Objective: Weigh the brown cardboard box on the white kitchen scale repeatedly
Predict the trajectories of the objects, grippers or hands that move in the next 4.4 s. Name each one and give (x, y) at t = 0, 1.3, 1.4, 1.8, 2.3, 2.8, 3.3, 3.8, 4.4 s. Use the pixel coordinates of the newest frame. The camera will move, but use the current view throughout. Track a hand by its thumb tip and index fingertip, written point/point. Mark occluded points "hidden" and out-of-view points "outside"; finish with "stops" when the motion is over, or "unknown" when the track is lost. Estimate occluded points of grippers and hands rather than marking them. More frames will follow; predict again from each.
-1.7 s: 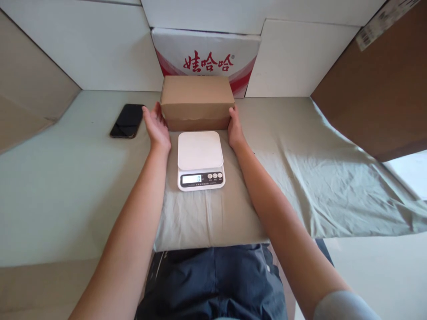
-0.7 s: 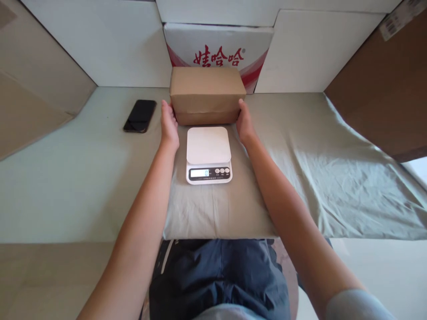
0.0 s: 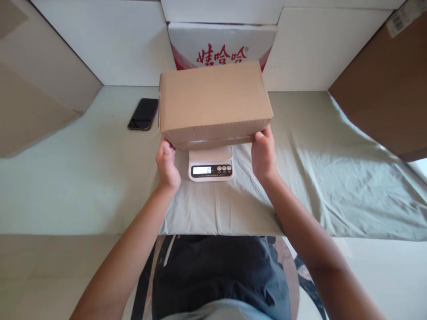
brown cardboard box: (214, 106) (212, 118) stops
left hand: (161, 145)/(180, 131) (160, 149)/(179, 135) (160, 149)/(179, 136) (160, 148)/(178, 133) (153, 143)/(173, 130) (141, 145)/(174, 132) (147, 143)/(174, 129) (144, 147)/(177, 130) (147, 140)/(179, 127)
right hand: (254, 130)/(245, 116) (247, 140)/(243, 124) (247, 140)/(243, 124) (247, 140)/(243, 127) (266, 136)/(257, 117) (274, 133)/(263, 115) (268, 132)/(252, 119) (267, 131)/(247, 122) (264, 131)/(244, 124)

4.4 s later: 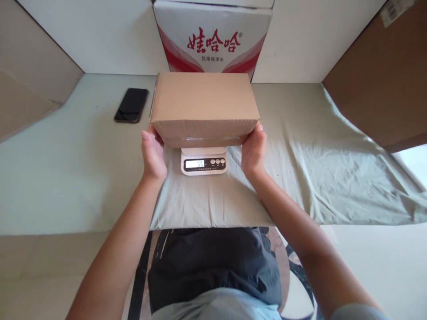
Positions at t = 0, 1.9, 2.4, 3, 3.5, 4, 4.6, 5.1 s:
brown cardboard box: (204, 110) (203, 86) (205, 85) (199, 66) (205, 99) (204, 105) (203, 110) (203, 110)
left hand: (133, 131)/(169, 119) (153, 88)/(179, 86) (158, 76)/(179, 91) (118, 70)/(165, 82) (143, 124)/(173, 115) (147, 129)/(171, 116) (146, 129)/(173, 118) (147, 128)/(174, 121)
right hand: (257, 122)/(237, 115) (238, 85)/(229, 84) unknown

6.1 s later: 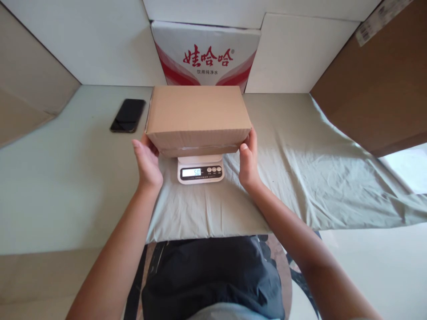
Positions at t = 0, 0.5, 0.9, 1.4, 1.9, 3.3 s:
left hand: (129, 138)/(163, 128) (130, 138)/(162, 128) (132, 138)/(162, 126) (127, 140)/(164, 126) (129, 139)/(165, 128) (140, 138)/(171, 130)
right hand: (241, 145)/(243, 119) (241, 145)/(241, 120) (241, 145)/(237, 122) (241, 144)/(235, 122) (241, 143)/(236, 122) (241, 143)/(232, 122)

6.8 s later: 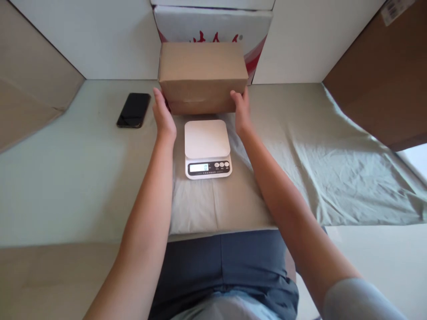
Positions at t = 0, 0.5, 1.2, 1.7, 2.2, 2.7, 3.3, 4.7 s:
brown cardboard box: (203, 78) (208, 106) (208, 114) stops
left hand: (134, 85)/(176, 88) (140, 143)/(173, 125) (133, 151)/(172, 129) (136, 148)/(172, 132) (141, 146)/(175, 132) (125, 148)/(169, 129) (128, 145)/(168, 128) (139, 149)/(173, 128)
right hand: (232, 90)/(231, 78) (243, 135)/(244, 112) (240, 138)/(239, 119) (240, 138)/(239, 120) (240, 138)/(240, 117) (250, 134)/(254, 108) (253, 133)/(254, 109) (253, 133)/(248, 114)

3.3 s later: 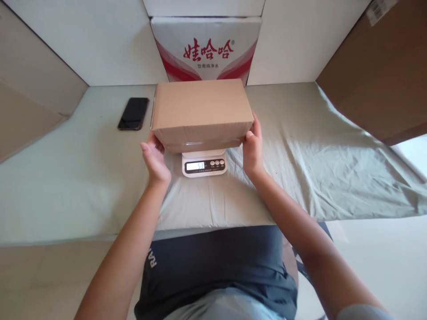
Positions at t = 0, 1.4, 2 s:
left hand: (127, 145)/(165, 129) (136, 148)/(170, 129) (138, 145)/(172, 125)
right hand: (245, 131)/(246, 109) (245, 131)/(241, 113) (243, 131)/(236, 112)

